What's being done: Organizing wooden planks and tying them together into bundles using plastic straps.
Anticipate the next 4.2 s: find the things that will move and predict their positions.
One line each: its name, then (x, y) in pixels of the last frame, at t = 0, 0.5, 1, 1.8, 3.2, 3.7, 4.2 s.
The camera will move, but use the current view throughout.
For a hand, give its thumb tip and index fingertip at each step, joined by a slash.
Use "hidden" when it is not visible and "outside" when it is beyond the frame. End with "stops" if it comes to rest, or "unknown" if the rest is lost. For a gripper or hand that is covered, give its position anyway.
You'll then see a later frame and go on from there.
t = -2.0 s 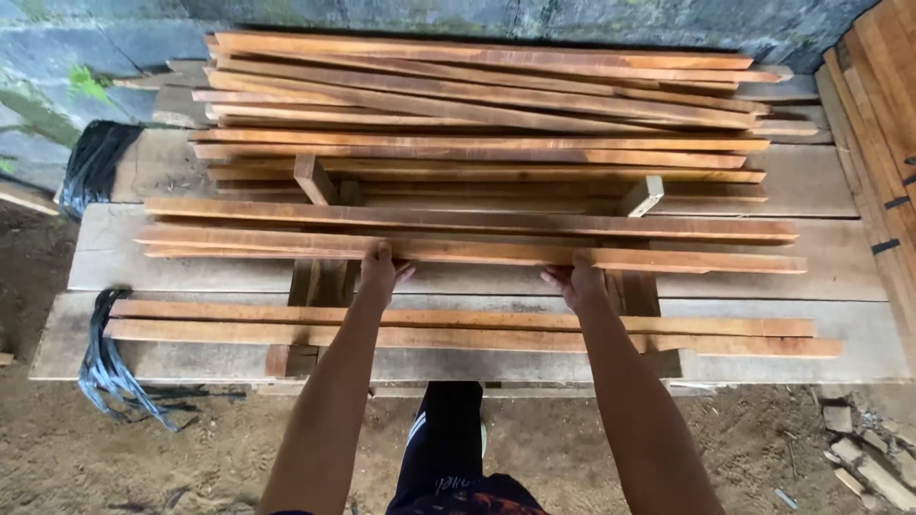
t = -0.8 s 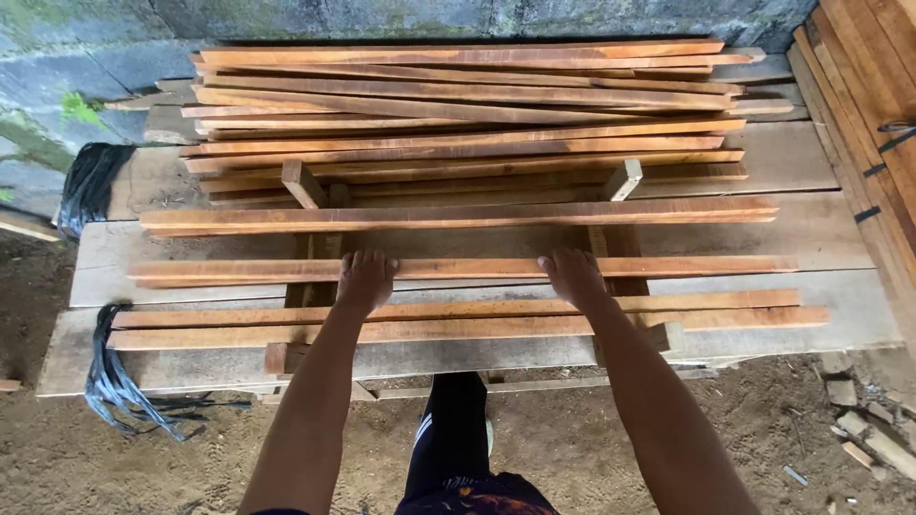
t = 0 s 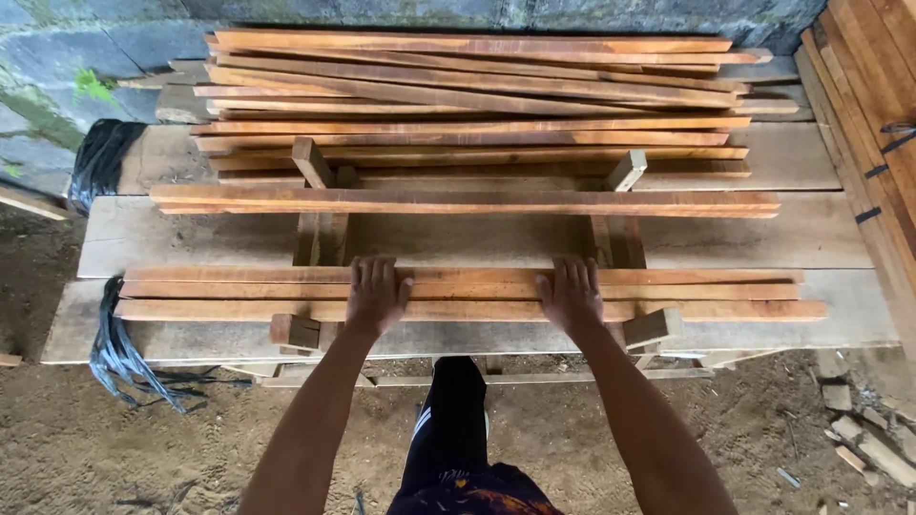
long reddish-brown wooden plank: (465, 199) (465, 199) (465, 199) (465, 199) (453, 204) (454, 215) (458, 240)
left hand: (412, 283)/(397, 268) (443, 282)/(437, 281) (370, 271)/(365, 277) (396, 204)/(386, 181) (406, 206)/(396, 193) (409, 200)/(394, 215) (406, 227)/(398, 236)
right hand: (538, 281)/(549, 266) (524, 288)/(526, 280) (567, 276)/(572, 278) (566, 209)/(570, 192) (526, 192)/(541, 195) (531, 198)/(542, 215) (532, 228)/(542, 243)

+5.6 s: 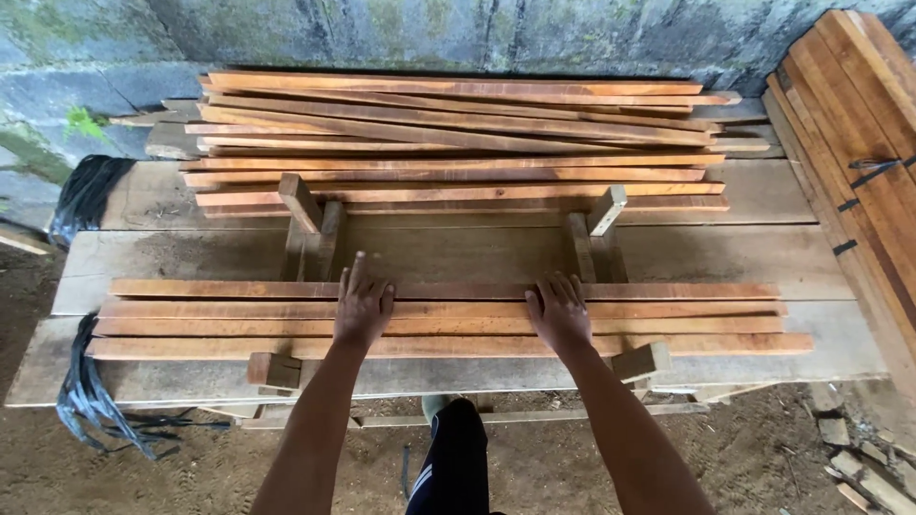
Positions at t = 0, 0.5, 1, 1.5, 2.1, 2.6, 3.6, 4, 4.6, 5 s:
left hand: (392, 286)/(386, 286) (420, 296)/(407, 293) (416, 298)/(403, 289) (409, 294)/(404, 281) (405, 304)/(403, 289) (403, 298)/(400, 292) (403, 294)/(400, 294) (410, 299)/(400, 292) (413, 304)/(400, 293) (413, 307)/(401, 292)
right hand: (526, 292)/(537, 280) (527, 297)/(541, 289) (527, 297)/(537, 285) (524, 295)/(533, 282) (523, 303)/(534, 290) (526, 300)/(533, 288) (534, 289)/(542, 289) (535, 292)/(545, 298) (522, 300)/(536, 296) (510, 305)/(535, 288)

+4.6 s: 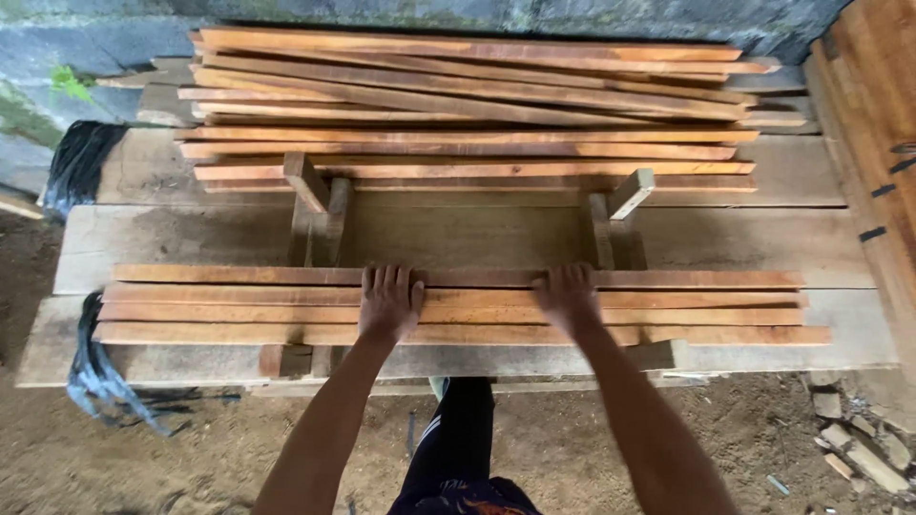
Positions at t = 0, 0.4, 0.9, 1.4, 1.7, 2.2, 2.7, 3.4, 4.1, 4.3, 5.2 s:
left hand: (422, 283)/(408, 271) (422, 287)/(409, 270) (420, 287)/(410, 263) (417, 279)/(411, 265) (415, 278)/(412, 263) (390, 280)/(380, 257) (386, 275)/(380, 263) (390, 283)/(382, 272) (407, 273)/(391, 269) (400, 273)/(381, 288) (404, 284)/(402, 259)
right hand: (535, 280)/(550, 276) (524, 286)/(550, 268) (522, 286)/(547, 264) (521, 284)/(536, 268) (518, 283)/(532, 267) (527, 291)/(539, 276) (524, 286)/(528, 266) (522, 286)/(533, 274) (518, 286)/(533, 272) (526, 276)/(549, 294) (507, 292)/(523, 270)

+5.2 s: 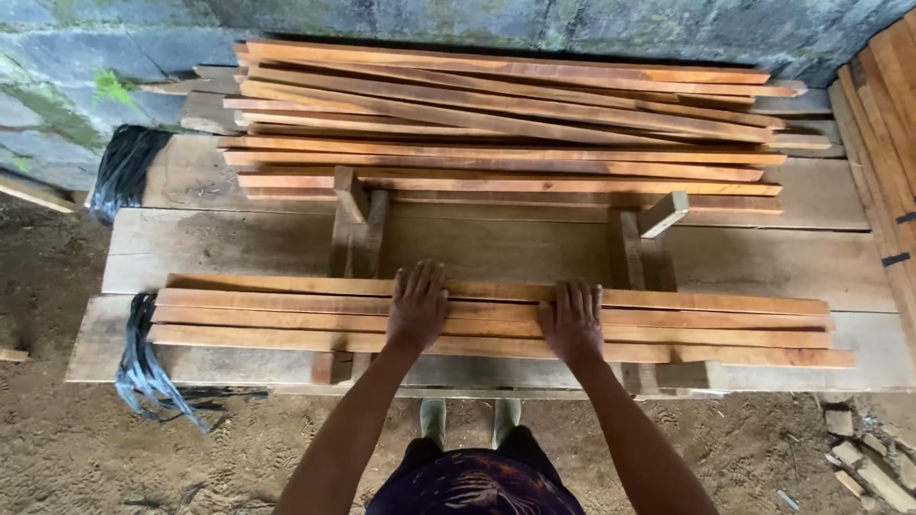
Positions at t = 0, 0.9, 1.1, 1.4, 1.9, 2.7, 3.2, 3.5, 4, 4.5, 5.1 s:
left hand: (445, 294)/(442, 269) (453, 311)/(449, 278) (451, 323)/(450, 286) (395, 304)/(396, 281) (282, 309)/(270, 278) (253, 296)/(231, 267) (254, 293)/(234, 266) (250, 289)/(234, 261) (175, 293)/(172, 278) (137, 305)/(143, 316) (101, 269)/(112, 277)
right hand: (542, 305)/(558, 283) (461, 303)/(490, 275) (466, 303)/(493, 274) (460, 309)/(490, 276) (344, 306)/(381, 269) (335, 302)/(371, 280) (323, 297)/(357, 272) stops

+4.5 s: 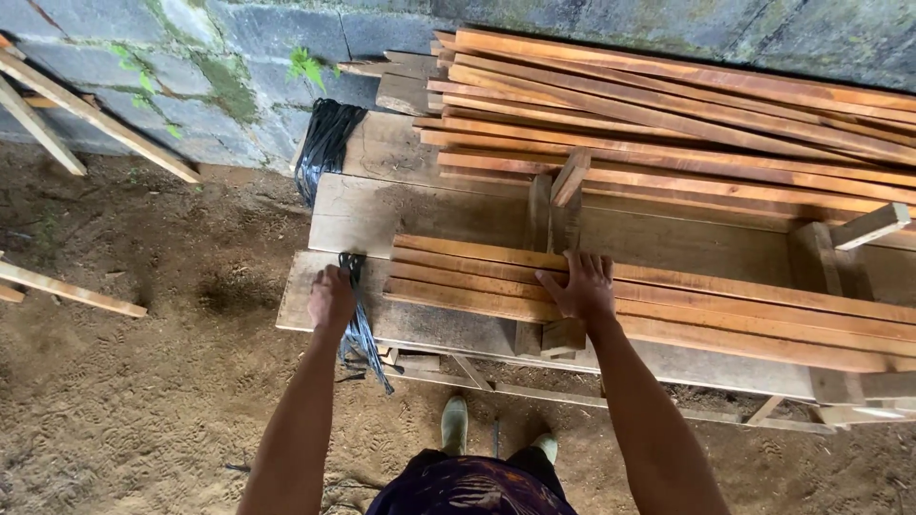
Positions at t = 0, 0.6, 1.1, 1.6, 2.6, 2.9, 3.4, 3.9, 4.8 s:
black plastic strap: hidden (368, 262) (527, 232) (672, 233) (687, 278) (708, 284) (718, 258) (648, 272) (612, 273)
left hand: (345, 267)/(341, 279) (392, 221)/(394, 231) (554, 216)/(558, 219) (690, 245)/(674, 240) (661, 266)/(652, 265) (663, 278)/(653, 277) (672, 313)/(646, 273) (649, 309)/(642, 272) (617, 356)/(607, 347)
right hand: (540, 274)/(565, 255) (540, 275)/(564, 253) (558, 289)/(563, 260) (671, 277)/(662, 257) (752, 294)/(753, 291) (673, 295)/(669, 277) (682, 238)/(685, 237) (612, 263)/(606, 258) (617, 270)/(613, 274)

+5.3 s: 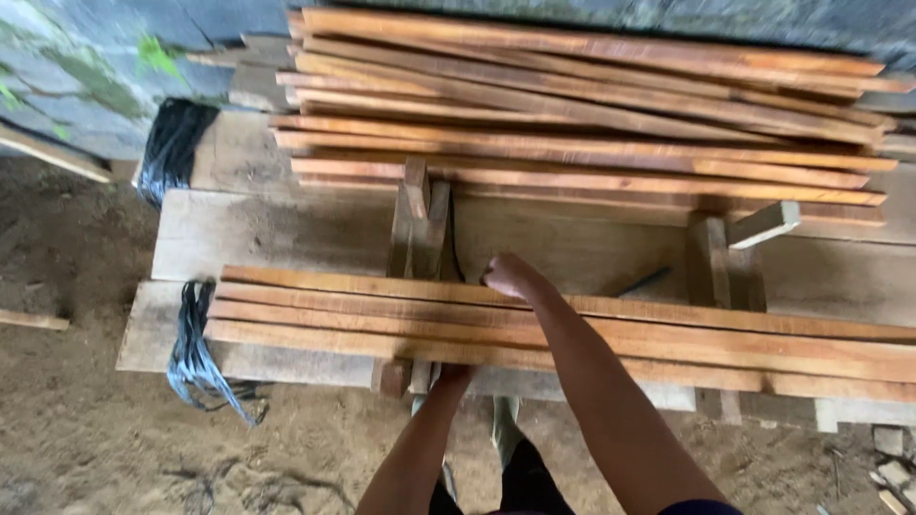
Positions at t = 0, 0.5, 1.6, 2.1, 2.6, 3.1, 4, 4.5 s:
black plastic strap: (479, 282) (484, 279) (452, 338) (464, 299) (475, 260) (475, 247) (477, 262) (473, 271)
left hand: (481, 361)/(475, 355) (481, 370)/(480, 368) (440, 399)/(458, 383) (459, 329)/(465, 326) (474, 244)/(479, 250) (475, 246)/(470, 245) (474, 250)/(476, 275) (472, 256)/(475, 285)
right hand: (492, 281)/(495, 285) (487, 277)/(485, 278) (458, 294)/(446, 290) (468, 285)/(466, 285) (479, 250)/(470, 257) (487, 247)/(479, 242) (486, 252)/(485, 253) (489, 269)/(478, 259)

